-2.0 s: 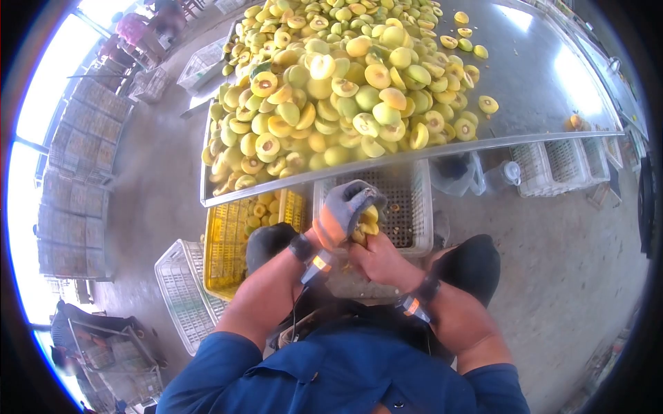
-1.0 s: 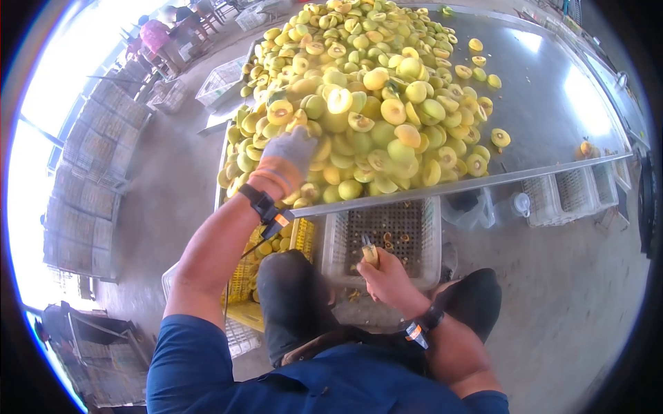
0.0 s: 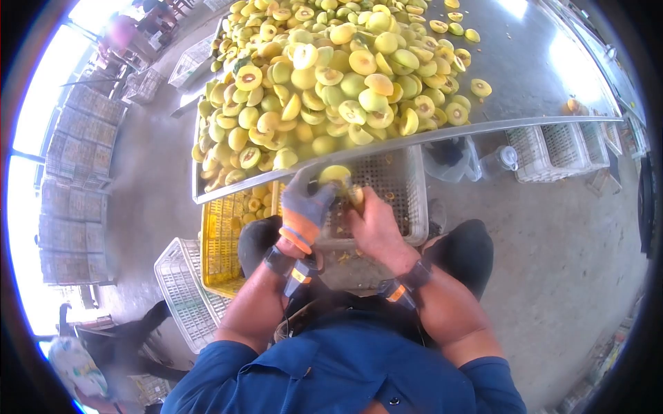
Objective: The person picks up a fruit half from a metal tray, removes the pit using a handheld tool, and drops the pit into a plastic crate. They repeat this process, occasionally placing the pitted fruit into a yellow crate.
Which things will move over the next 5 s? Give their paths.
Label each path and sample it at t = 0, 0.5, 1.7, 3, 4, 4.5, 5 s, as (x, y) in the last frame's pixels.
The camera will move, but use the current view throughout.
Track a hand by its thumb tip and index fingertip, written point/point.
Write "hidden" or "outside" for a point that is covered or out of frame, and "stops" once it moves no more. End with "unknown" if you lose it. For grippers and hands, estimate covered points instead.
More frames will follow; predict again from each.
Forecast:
wooden-handled pitting tool: (355, 195) (369, 184) (349, 203) (342, 203) (341, 217) (342, 212) (338, 200)
yellow-green peach half: (335, 176) (343, 187) (334, 183) (333, 188) (301, 181) hidden hidden
yellow-green peach half: (285, 158) (285, 158) (285, 158) (285, 158) (285, 158) (282, 157) (310, 170)
left hand: (336, 185)/(328, 165) (340, 195)/(331, 177) (335, 193)/(325, 179) (326, 179)/(319, 167) (285, 162)/(285, 156) (282, 166)/(272, 147) (294, 164)/(308, 157)
right hand: (349, 207)/(355, 200) (355, 196)/(357, 189) (343, 219)/(344, 215) (338, 219)/(343, 209) (335, 236)/(337, 237) (334, 228)/(337, 230) (333, 214)/(337, 205)

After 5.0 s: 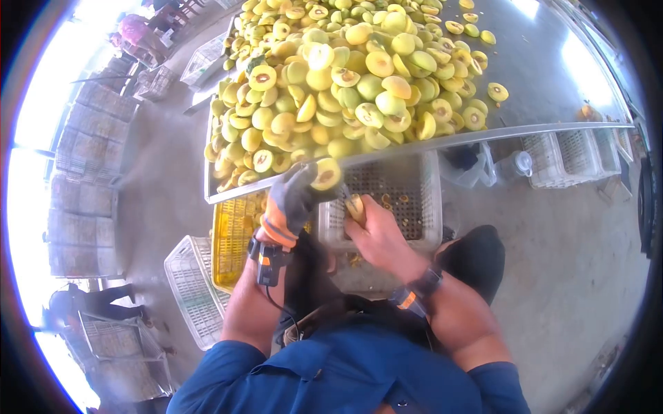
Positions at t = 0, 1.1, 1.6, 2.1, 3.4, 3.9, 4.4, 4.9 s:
wooden-handled pitting tool: (354, 206) (352, 228) (367, 221) (358, 219) (360, 200) (358, 205) (356, 208) (350, 218)
yellow-green peach half: (326, 174) (357, 204) hidden hidden hidden hidden hidden hidden
yellow peach half: hidden hidden hidden (282, 107) (345, 184) (343, 189) (344, 190) (344, 200)
left hand: (310, 168)/(323, 160) (357, 190)/(362, 183) (235, 191)/(233, 186) (284, 127)/(285, 105) (346, 190)/(343, 173) (347, 194)/(345, 181) (346, 194)/(345, 179) (337, 194)/(337, 174)
right hand: (349, 220)/(352, 211) (343, 240)/(345, 244) (355, 235)/(358, 240) (348, 232)/(351, 236) (360, 216)/(366, 208) (357, 220)/(364, 211) (354, 224)/(359, 213) (348, 238)/(345, 236)

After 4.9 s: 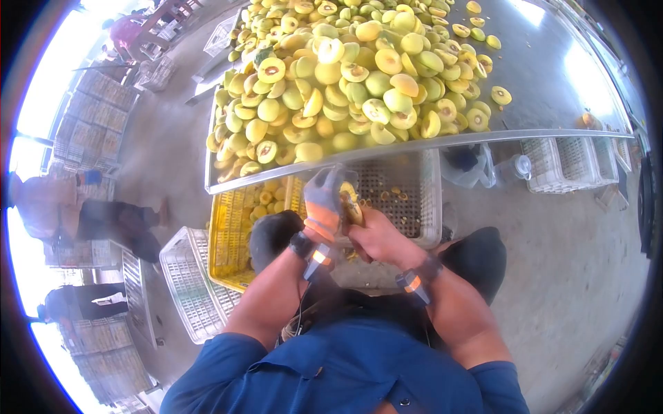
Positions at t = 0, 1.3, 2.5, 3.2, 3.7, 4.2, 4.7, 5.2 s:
wooden-handled pitting tool: (354, 212) (365, 211) (365, 197) (355, 209) (358, 208) (353, 222) (352, 214) (359, 205)
yellow peach half: (309, 152) (309, 152) (347, 180) (342, 189) (352, 188) (354, 196) (344, 189) (348, 187)
left hand: (341, 187)/(342, 168) (239, 181)/(238, 175) (344, 189)/(343, 175) (336, 184)/(337, 167) (350, 191)/(343, 169) (349, 182)/(358, 181) (330, 185)/(337, 167) (338, 185)/(345, 173)
right hand: (351, 231)/(348, 230) (355, 224)/(359, 228) (365, 214)/(373, 206) (350, 223)/(351, 219) (352, 225)/(351, 212) (344, 239)/(343, 239) (347, 226)/(353, 219) (361, 217)/(367, 213)

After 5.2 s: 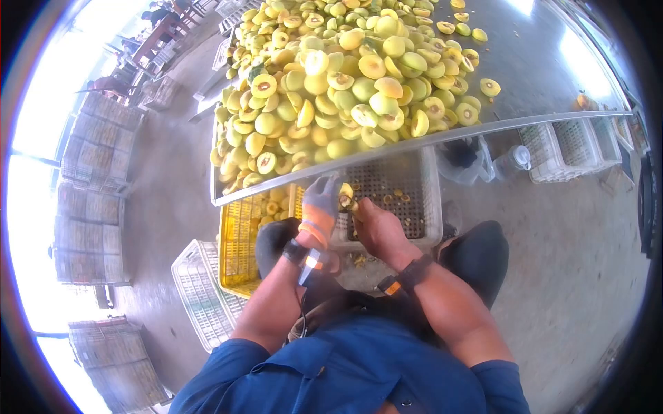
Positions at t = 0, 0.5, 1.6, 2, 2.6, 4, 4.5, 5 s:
wooden-handled pitting tool: (354, 207) (366, 208) (360, 208) (367, 189) (368, 174) (344, 207) (355, 204) (359, 185)
yellow peach half: (345, 191) (275, 201) hidden hidden hidden hidden hidden hidden
large golden peach half: hidden hidden (302, 112) (319, 125) (343, 165) (333, 171) (338, 168) (345, 173)
left hand: (334, 190)/(340, 177) (266, 193)/(270, 180) (316, 122)/(299, 106) (312, 135)/(305, 115) (342, 173)/(333, 149) (331, 162)/(332, 151) (334, 160)/(340, 149) (337, 165)/(339, 150)
right hand: (358, 218)/(363, 214) (366, 219)/(375, 213) (357, 221)/(366, 211) (357, 203)/(367, 194) (355, 190)/(361, 188) (336, 222)/(338, 223) (360, 213)/(366, 205) (358, 197)/(366, 188)

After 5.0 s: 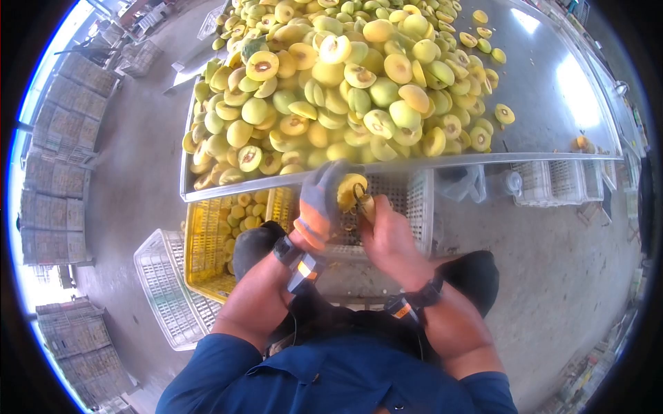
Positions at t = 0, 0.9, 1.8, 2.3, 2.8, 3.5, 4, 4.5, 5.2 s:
wooden-handled pitting tool: (366, 206) (352, 228) hidden hidden (444, 170) (404, 167) (399, 164) (375, 180) (382, 177)
large golden peach half: (351, 190) (349, 202) (249, 234) (218, 221) (214, 219) hidden hidden hidden hidden
yellow peach half: hidden hidden hidden hidden hidden (266, 66) (372, 168) (340, 164) (359, 174)
left hand: (343, 180)/(348, 162) (357, 202)/(354, 185) (176, 240)/(279, 197) unknown
right hand: (363, 220)/(372, 210) (340, 247)/(344, 253) (340, 323)/(320, 281) outside (427, 189)/(444, 184) (394, 178)/(404, 173) (381, 170)/(379, 165) (357, 189)/(358, 186) (368, 186)/(374, 176)

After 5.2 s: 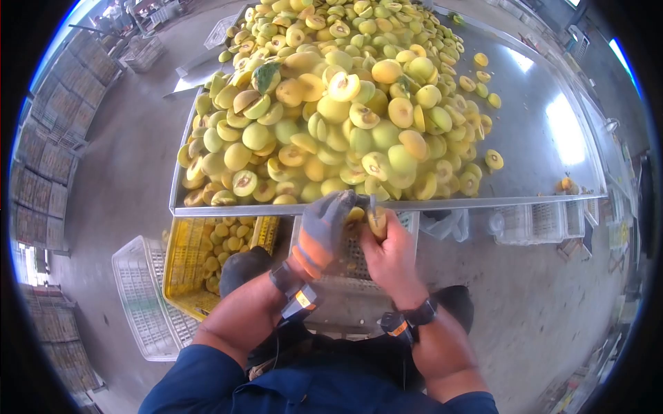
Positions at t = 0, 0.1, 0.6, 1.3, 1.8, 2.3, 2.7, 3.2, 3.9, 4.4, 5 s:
wooden-handled pitting tool: (376, 219) (377, 220) (364, 230) (355, 238) (353, 243) (351, 261) (358, 265) (353, 259) (399, 213) (389, 213) (369, 231)
yellow peach half: (354, 214) (356, 214) (355, 217) (348, 216) (347, 217) (355, 234) (291, 230) hidden hidden hidden hidden
yellow peach half: hidden hidden hidden hidden hidden hidden hidden hidden (356, 185) (360, 226) (350, 207)
left hand: (350, 214)/(352, 194) (355, 217)/(358, 197) (353, 216)/(353, 198) (347, 203)/(351, 200) (347, 195)/(357, 203) (353, 202)/(368, 219) (284, 213)/(288, 199) (269, 138)/(261, 107) (354, 205)/(358, 164) (351, 207)/(352, 199) (343, 207)/(344, 186)
right hand: (362, 227)/(369, 218) (363, 227)/(368, 219) (351, 242)/(353, 230) (348, 252)/(347, 241) (344, 267)/(341, 265) (338, 283)/(345, 286) (354, 282)/(361, 276) (350, 276)/(360, 268) (382, 222)/(382, 212) (374, 220)/(369, 215) (357, 241)/(359, 228)

